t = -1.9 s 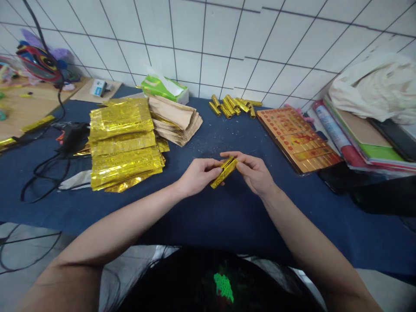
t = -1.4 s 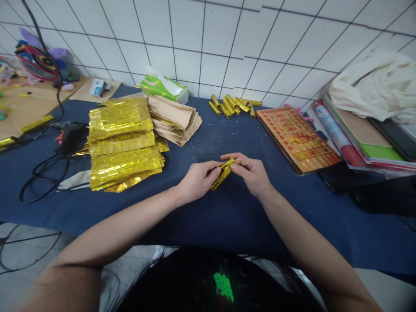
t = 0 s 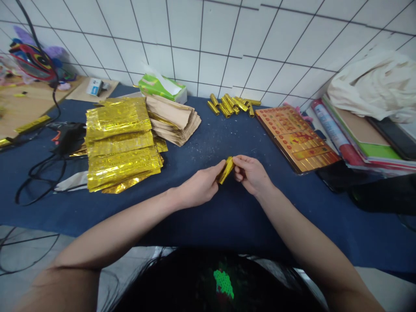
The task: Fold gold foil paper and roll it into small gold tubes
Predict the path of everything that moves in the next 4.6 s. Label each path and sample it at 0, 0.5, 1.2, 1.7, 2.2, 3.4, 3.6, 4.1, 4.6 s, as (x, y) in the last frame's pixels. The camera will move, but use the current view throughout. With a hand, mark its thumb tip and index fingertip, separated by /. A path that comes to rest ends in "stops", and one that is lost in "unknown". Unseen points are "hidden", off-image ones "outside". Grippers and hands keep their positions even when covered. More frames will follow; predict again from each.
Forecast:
small gold foil tube: (226, 170) (227, 172) (227, 174) (226, 172) (223, 167) (218, 168) (220, 166) (220, 167) (219, 169)
left hand: (218, 182)/(231, 162) (218, 185)/(233, 163) (216, 184)/(236, 165) (215, 185)/(234, 162) (222, 168)/(221, 161) (216, 164)/(216, 163) (219, 162)/(216, 163) (218, 165)/(218, 163) (217, 170)/(219, 164)
right hand: (231, 158)/(235, 164) (232, 159)/(232, 164) (231, 160)/(229, 158) (231, 160)/(229, 154) (234, 160)/(235, 157) (226, 170)/(222, 167) (222, 169)/(221, 163) (228, 166)/(223, 162) (221, 172)/(218, 171)

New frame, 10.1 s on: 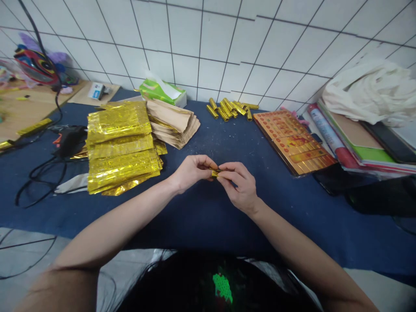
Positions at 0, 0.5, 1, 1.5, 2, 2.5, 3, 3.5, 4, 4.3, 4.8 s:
small gold foil tube: (214, 173) (214, 173) (217, 171) (220, 170) (218, 177) (220, 167) (220, 168) (220, 166) (219, 168) (219, 170) (215, 160)
left hand: (218, 174)/(218, 169) (216, 178)/(217, 168) (216, 173)/(216, 167) (218, 171)/(218, 168) (219, 171)/(218, 173) (219, 169)/(217, 162) (216, 162)/(214, 162) (218, 166)/(216, 162) (219, 169)/(219, 165) (220, 169)/(218, 167) (214, 161)/(212, 158)
right hand: (221, 178)/(217, 178) (220, 178)/(216, 178) (218, 176)/(218, 171) (217, 175)/(217, 169) (222, 171)/(219, 171) (222, 171)/(220, 166) (227, 167)/(222, 163) (227, 168)/(223, 161) (223, 171)/(220, 165) (224, 170)/(218, 167) (229, 163)/(229, 163)

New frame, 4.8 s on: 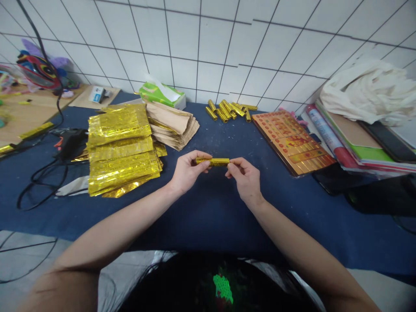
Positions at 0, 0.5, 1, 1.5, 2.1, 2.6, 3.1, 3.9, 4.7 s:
small gold foil tube: (214, 161) (217, 159) (219, 159) (219, 164) (217, 165) (216, 167) (214, 167) stops
left hand: (213, 162)/(211, 159) (207, 157)/(203, 157) (211, 160)/(206, 168) (215, 164)/(211, 173) (215, 170)/(207, 156) (216, 168)/(217, 161) (216, 167)/(218, 162) (217, 168)/(219, 163) (218, 169)/(220, 165)
right hand: (228, 164)/(228, 164) (233, 160)/(233, 165) (232, 161)/(230, 164) (226, 163)/(229, 173) (227, 161)/(228, 167) (225, 164)/(224, 167) (225, 162)/(224, 168) (228, 163)/(227, 169) (225, 168)/(224, 173)

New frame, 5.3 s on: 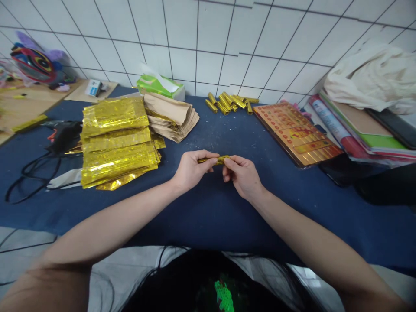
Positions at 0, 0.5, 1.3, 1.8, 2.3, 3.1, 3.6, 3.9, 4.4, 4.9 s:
small gold foil tube: (216, 159) (214, 160) (211, 158) (236, 102) (250, 123) stops
gold foil sheet with tan paper backing: (115, 115) (115, 115) (115, 115) (115, 115) (115, 115) (116, 113) (134, 105) (152, 98) (212, 171) (212, 174)
left hand: (219, 160)/(220, 158) (222, 162)/(221, 157) (202, 152)/(201, 152) (204, 157)/(204, 161) (200, 158)/(203, 156) (119, 130)/(118, 131) unknown
right hand: (224, 159)/(223, 164) (225, 159)/(224, 156) (223, 158)/(220, 156) (240, 116)/(238, 122) (222, 141)/(220, 145) (221, 142)/(218, 146) (221, 142)/(219, 145) (220, 141)/(219, 146) (231, 157)/(229, 147) (221, 171)/(217, 156)

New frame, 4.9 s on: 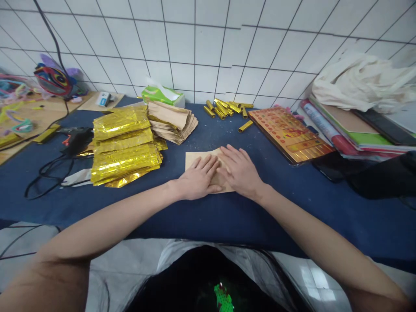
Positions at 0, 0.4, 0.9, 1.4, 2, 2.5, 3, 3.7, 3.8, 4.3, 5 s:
gold foil sheet with tan paper backing: (211, 172) (209, 172) (209, 172) (209, 172) (208, 169) (207, 170) (206, 167) (208, 162) (207, 164) (207, 168) (209, 172)
right hand: (218, 169)/(215, 156) (214, 181)/(214, 157) (214, 181)/(216, 157) (217, 179)/(217, 158) (231, 200)/(220, 166) (236, 190)/(219, 174) (231, 179)/(220, 178) (226, 174)/(225, 180) (226, 173)/(224, 178) (227, 171)/(226, 176) (226, 171)/(219, 168)

